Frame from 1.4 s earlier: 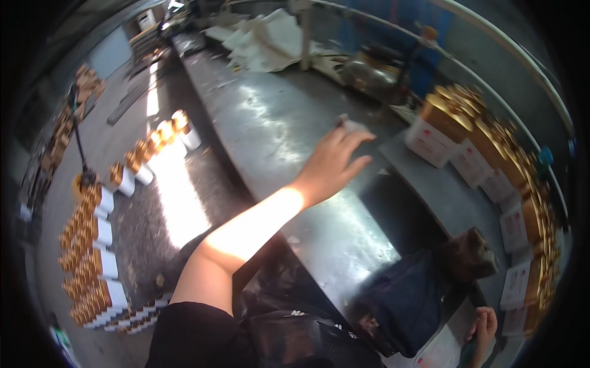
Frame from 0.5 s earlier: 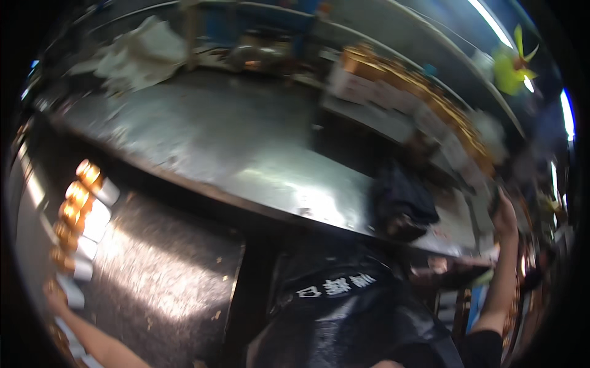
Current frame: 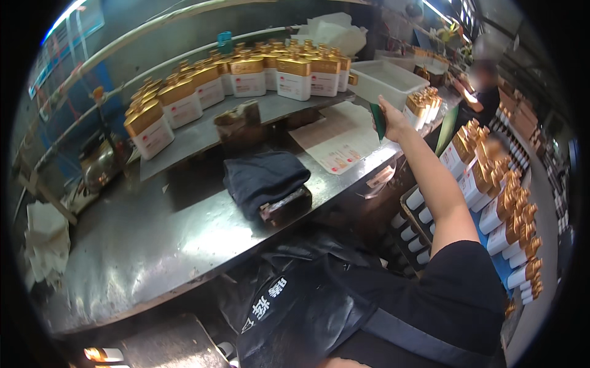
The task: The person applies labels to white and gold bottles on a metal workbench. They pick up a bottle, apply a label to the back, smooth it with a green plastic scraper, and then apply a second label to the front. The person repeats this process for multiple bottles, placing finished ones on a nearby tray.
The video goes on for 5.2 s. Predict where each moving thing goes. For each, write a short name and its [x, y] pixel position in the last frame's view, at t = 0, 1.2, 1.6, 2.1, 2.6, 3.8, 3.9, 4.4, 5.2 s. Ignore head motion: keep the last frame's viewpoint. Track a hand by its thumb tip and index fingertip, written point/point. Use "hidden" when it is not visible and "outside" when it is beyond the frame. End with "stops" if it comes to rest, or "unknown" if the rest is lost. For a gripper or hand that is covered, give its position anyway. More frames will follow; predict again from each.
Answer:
white and gold bottle: [149, 129] [149, 129] [149, 129] [149, 137] [140, 148] [150, 132] stops
green plastic scraper: [378, 121] [349, 172] [329, 157] [327, 155] [326, 155] [376, 166] [377, 170] [350, 189] [395, 143]
translucent white paper sheet: [337, 136] [337, 136] [337, 136] [337, 136] [337, 136] [337, 136] [337, 136] [340, 137] [360, 130]
right hand: [376, 96]/[373, 108] [330, 163]/[330, 161] [310, 153]/[308, 150] [309, 149]/[307, 149] [307, 149]/[305, 149] [360, 152]/[361, 153] [363, 157]/[363, 157] [330, 182]/[334, 172] [391, 129]/[392, 130]

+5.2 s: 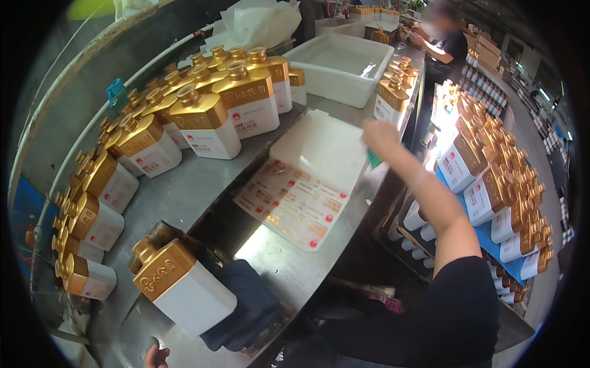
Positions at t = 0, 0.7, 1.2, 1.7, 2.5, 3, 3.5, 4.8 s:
green plastic scraper: [374, 158] [369, 100] [432, 89] [391, 184] [262, 224] [270, 343] outside [286, 341]
translucent white paper sheet: [323, 147] [352, 99] [326, 83] [206, 192] hidden hidden hidden hidden
clear label with barcode and text: hidden hidden [288, 96] [154, 299] [163, 335] outside outside [221, 350]
left hand: [155, 355]/[155, 344] [158, 353]/[153, 342] [160, 328]/[141, 302] [150, 311]/[152, 305] [166, 337]/[154, 334] outside outside outside
right hand: [366, 141]/[368, 140] [362, 75]/[362, 75] [389, 46]/[370, 44] [305, 136]/[274, 143] [181, 220]/[179, 237] [199, 342]/[190, 336] outside/[193, 367] [226, 331]/[229, 318]

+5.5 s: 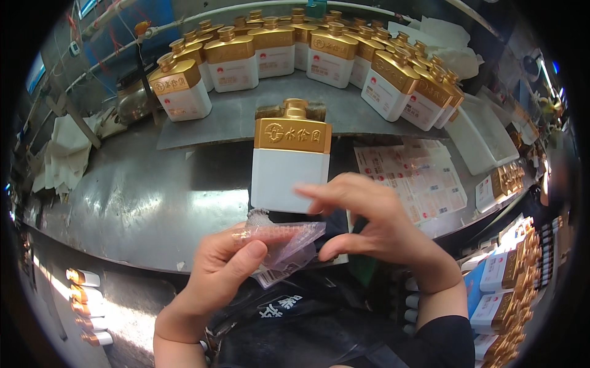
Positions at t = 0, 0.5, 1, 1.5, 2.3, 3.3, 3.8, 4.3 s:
green plastic scraper: [362, 268] [368, 249] [390, 202] [395, 178] [361, 223] [346, 212] [343, 216] [348, 213]
clear label with barcode and text: [281, 248] [301, 232] [347, 177] [363, 155] [296, 198] [295, 188] stops
left hand: [263, 245]/[288, 230] [281, 241]/[299, 215] [285, 214]/[264, 148] [294, 221]/[266, 157] [224, 197]/[231, 177] [286, 165]/[253, 120] [295, 187]/[248, 137] [275, 165]/[251, 129]
right hand: [318, 262]/[303, 193] [323, 235]/[324, 198] [368, 164]/[375, 165] [380, 142]/[387, 138] [324, 169]/[339, 177] [316, 176]/[333, 138] [315, 193]/[332, 143] [318, 180]/[333, 143]

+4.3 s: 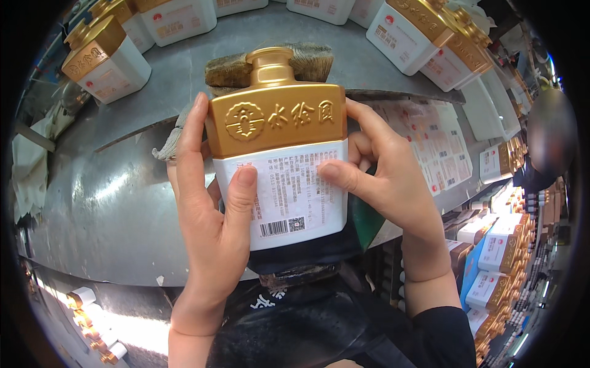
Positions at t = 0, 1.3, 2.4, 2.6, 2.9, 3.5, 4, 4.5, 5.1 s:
green plastic scraper: [365, 224] [363, 223] [361, 223] [363, 224] [368, 234] [416, 137] [270, 235] [359, 89] [269, 112]
left hand: [250, 167]/[201, 106] [259, 166]/[203, 102] [246, 168]/[199, 109] [249, 170]/[205, 108] [254, 199]/[199, 124] [279, 226]/[215, 137] [223, 233]/[189, 168] [188, 217]/[181, 167] [184, 190]/[185, 145]
right hand: [320, 176]/[337, 109] [317, 169]/[331, 112] [315, 168]/[334, 114] [317, 171]/[333, 116] [323, 187]/[338, 118] [415, 85]/[384, 82] [291, 250]/[269, 254] [356, 135]/[347, 103] [289, 182]/[266, 161]

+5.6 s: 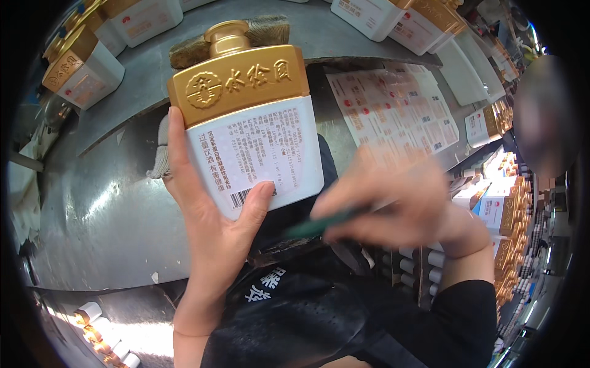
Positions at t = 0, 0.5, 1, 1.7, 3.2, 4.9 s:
white and gold bottle: [247, 127] [247, 136] [256, 113] [251, 117] stops
green plastic scraper: [323, 224] [287, 51] [441, 91] [401, 103] [412, 278] [440, 191]
clear label with red logo: hidden hidden hidden [372, 94] [303, 308] [397, 126]
left hand: [270, 184]/[180, 119] [240, 202]/[214, 165] [274, 195]/[256, 133] [118, 193]/[111, 171] [183, 270]/[216, 259] [227, 159]/[189, 112]
right hand: [335, 229]/[335, 212] [199, 49]/[237, 46] [393, 36]/[372, 41] [379, 90]/[377, 88] [391, 306]/[389, 309] [419, 127]/[431, 127]

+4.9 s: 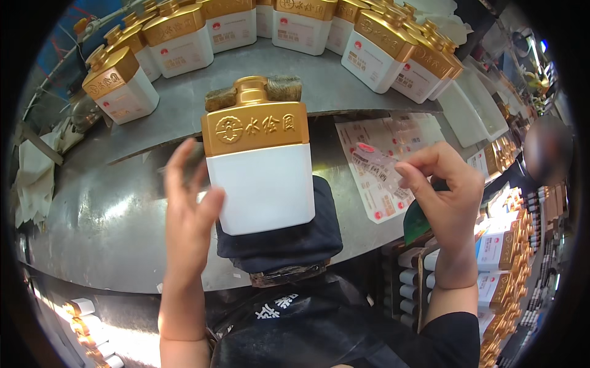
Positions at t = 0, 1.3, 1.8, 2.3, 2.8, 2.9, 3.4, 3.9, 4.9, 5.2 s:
white and gold bottle: [260, 164] [265, 176] [264, 176] [262, 177] [262, 177] [261, 176] [260, 175] [263, 174] [263, 173] hidden
green plastic scraper: [417, 221] [338, 250] [334, 232] [346, 242] [340, 244] [340, 246] [352, 218] [332, 251] stops
clear label with red logo: [378, 167] [266, 206] [267, 207] [267, 203] [266, 201] [266, 202] [265, 201] [268, 199] [268, 199] hidden
left hand: [238, 191]/[211, 150] [260, 206]/[209, 140] [231, 179]/[194, 134] [246, 209]/[206, 154] [246, 219]/[238, 178] [248, 222]/[243, 182] [243, 219]/[244, 183] [262, 222]/[292, 202] [261, 216]/[293, 198] unknown
right hand: [397, 168]/[407, 167] [299, 209]/[322, 132] [291, 195]/[316, 125] [300, 205]/[313, 132] [299, 210]/[312, 133] [299, 211]/[312, 134] [359, 203]/[358, 191] [333, 240]/[343, 232] stops

